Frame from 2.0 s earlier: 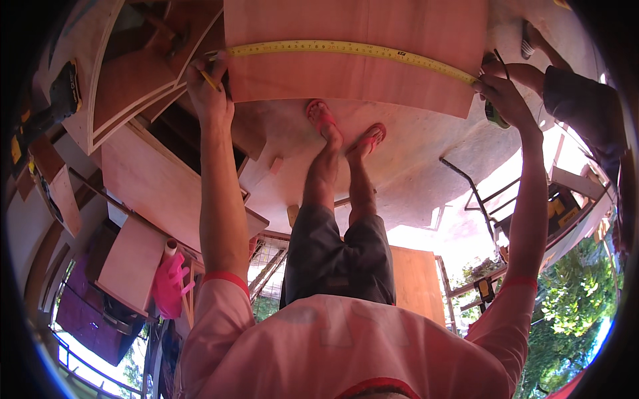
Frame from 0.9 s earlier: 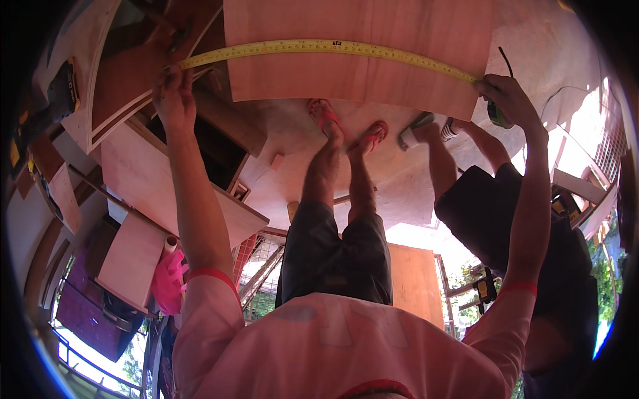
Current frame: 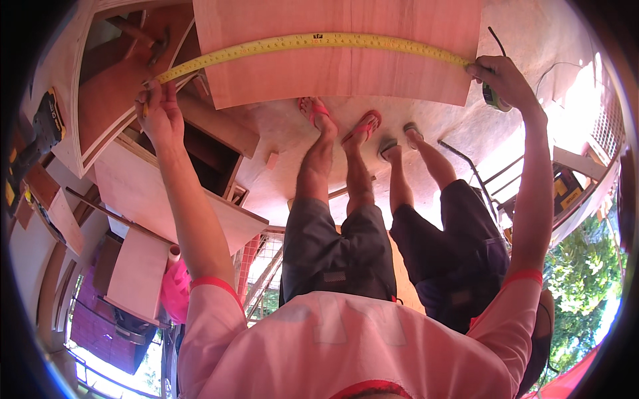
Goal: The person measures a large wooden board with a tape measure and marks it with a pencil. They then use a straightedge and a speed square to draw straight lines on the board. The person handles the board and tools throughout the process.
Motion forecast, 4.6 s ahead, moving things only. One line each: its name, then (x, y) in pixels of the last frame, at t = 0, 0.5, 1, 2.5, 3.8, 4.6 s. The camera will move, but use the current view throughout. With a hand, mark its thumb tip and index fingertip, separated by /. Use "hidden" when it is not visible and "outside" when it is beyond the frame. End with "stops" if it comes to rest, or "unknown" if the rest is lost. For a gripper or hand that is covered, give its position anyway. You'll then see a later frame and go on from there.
yellow pencil: (146, 106) (144, 105) (139, 116) (203, 113) (219, 123) (230, 116)
left hand: (152, 83)/(146, 96) (150, 83)/(144, 93) (140, 94)/(144, 92) (210, 124)/(172, 129) (252, 71)/(247, 70) (253, 69)/(243, 62)
right hand: (469, 68)/(475, 76) (467, 67)/(474, 76) (468, 66)/(480, 79) (469, 75)/(475, 80) (478, 71)/(485, 82) (478, 69)/(488, 82)

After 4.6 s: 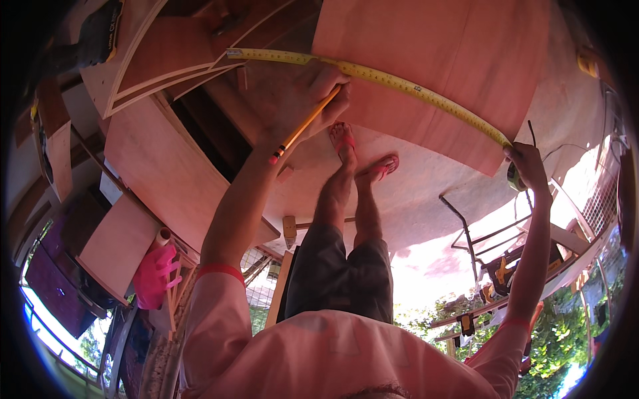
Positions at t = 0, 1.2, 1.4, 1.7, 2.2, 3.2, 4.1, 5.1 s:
green tape measure with yellow blade: (516, 177) (516, 176) (516, 175) (514, 174) (508, 170) stops
yellow pencil: (306, 123) (295, 109) (271, 81) (284, 72) (411, 123) (454, 153) (445, 148) (444, 140)
left hand: (343, 88)/(340, 78) (344, 83)/(337, 78) (343, 82)/(333, 79) (358, 69)/(345, 68) (466, 122)/(460, 120) (484, 140)/(482, 137) (477, 136)/(479, 132) (476, 132)/(474, 127)
right hand: (507, 147)/(510, 159) (506, 146)/(508, 155) (503, 144)/(505, 153) (498, 139)/(500, 147) (492, 134)/(492, 138) stops

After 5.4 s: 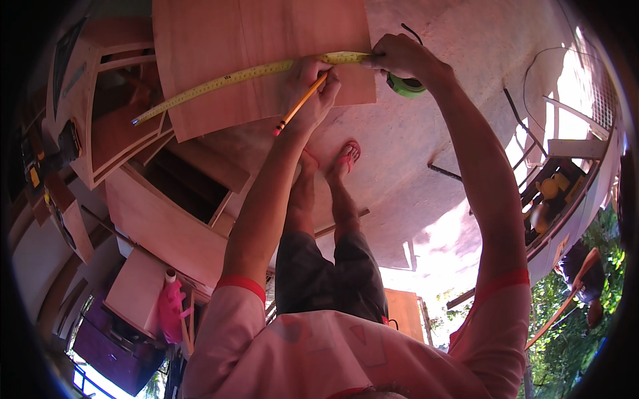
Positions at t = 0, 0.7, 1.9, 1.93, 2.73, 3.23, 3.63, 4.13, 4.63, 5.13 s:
green tape measure with yellow blade: (405, 85) (379, 57) (337, 270) (325, 269) (166, 248) (168, 236) stops
yellow pencil: (302, 103) (236, 85) (197, 220) (199, 220) hidden hidden hidden hidden hidden outside
left hand: (336, 71)/(327, 67) (285, 55)/(282, 52) (229, 196)/(239, 189) (222, 200)/(231, 192) (191, 219)/(192, 209) (184, 215)/(185, 225) (241, 181)/(238, 185) (349, 90)/(339, 94) (443, 9)/(432, 11) outside
right hand: (363, 64)/(378, 67) (339, 61)/(350, 51) (324, 184)/(316, 190) (307, 183)/(302, 189) (219, 181)/(228, 166) (418, 187)/(420, 188) (401, 152)/(400, 154) (458, 206)/(449, 209) (410, 172)/(394, 175) (523, 132)/(514, 135)

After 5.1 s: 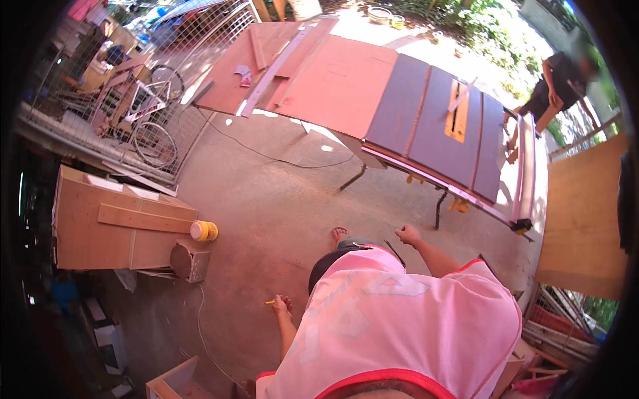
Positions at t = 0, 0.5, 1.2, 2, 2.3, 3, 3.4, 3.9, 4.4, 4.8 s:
yellow pencil: (271, 302) (274, 142) (305, 115) (292, 227) (339, 247) (443, 317) (442, 350) (451, 375) (452, 374) (450, 381)
long wooden straightedge strip: hidden hidden (317, 71) (420, 252) (401, 317) (400, 376) (383, 382) outside (393, 398) outside
left hand: (275, 294)/(281, 295) (274, 131)/(273, 134) (310, 114)/(305, 115) (304, 244)/(318, 243) (344, 268)/(348, 268) (434, 332)/(428, 330) (437, 361)/(436, 355) (442, 382)/(442, 378) (446, 379)/(444, 379) (441, 385)/(438, 381)
right hand: (394, 230)/(400, 235) (351, 190)/(353, 196) (307, 297)/(304, 298) (381, 269)/(377, 256) (396, 301)/(392, 296) (413, 369)/(408, 363) (398, 378)/(395, 373) (398, 393)/(399, 389) (398, 392)/(398, 390) outside

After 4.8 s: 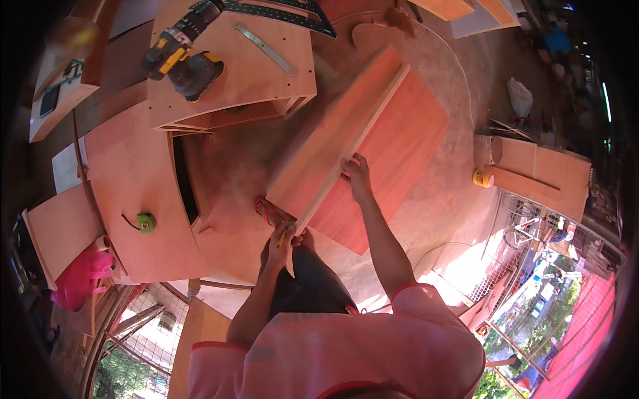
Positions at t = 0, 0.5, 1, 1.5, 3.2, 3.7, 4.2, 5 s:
yellow pencil: (282, 237) (283, 245) (294, 250) (293, 245) (290, 240) (285, 243) stops
long wooden straightedge strip: (348, 156) (341, 150) (346, 145) (347, 141) (320, 169) (323, 170) (320, 169) (341, 141)
left hand: (291, 225)/(297, 226) (286, 224)/(289, 225) (293, 228)/(287, 228) (292, 222)/(288, 227) (289, 217)/(285, 220) (283, 220)/(282, 222) stops
right hand: (343, 157)/(346, 155) (362, 125)/(380, 121) (386, 85)/(403, 80) (385, 86)/(403, 80) (385, 74)/(389, 66) unknown

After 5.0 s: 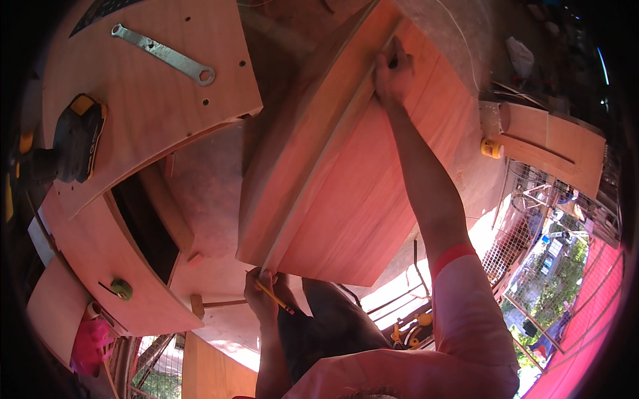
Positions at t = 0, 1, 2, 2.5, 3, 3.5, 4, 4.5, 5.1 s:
yellow pencil: (274, 297) (265, 288) (292, 109) (363, 11) (365, 8) (327, 68) (258, 213) (237, 269) (293, 138)
long wooden straightedge strip: (327, 154) (328, 136) (331, 124) (336, 123) (332, 124) (331, 125) (316, 157) (309, 165) (327, 126)
left hand: (265, 270)/(266, 271) (260, 267)/(248, 267) (326, 84)/(322, 90) (386, 14)/(382, 24) (388, 15)/(382, 23) (353, 66)/(351, 72) (286, 198)/(285, 196) (263, 248)/(262, 245) (320, 127)/(316, 127)
right hand: (376, 55)/(396, 39) (381, 52)/(387, 48) (352, 116)/(381, 53) (347, 118)/(380, 57) (348, 117)/(380, 56) (352, 115)/(381, 53) (356, 109)/(380, 46) (359, 107)/(374, 45) (351, 109)/(382, 48)

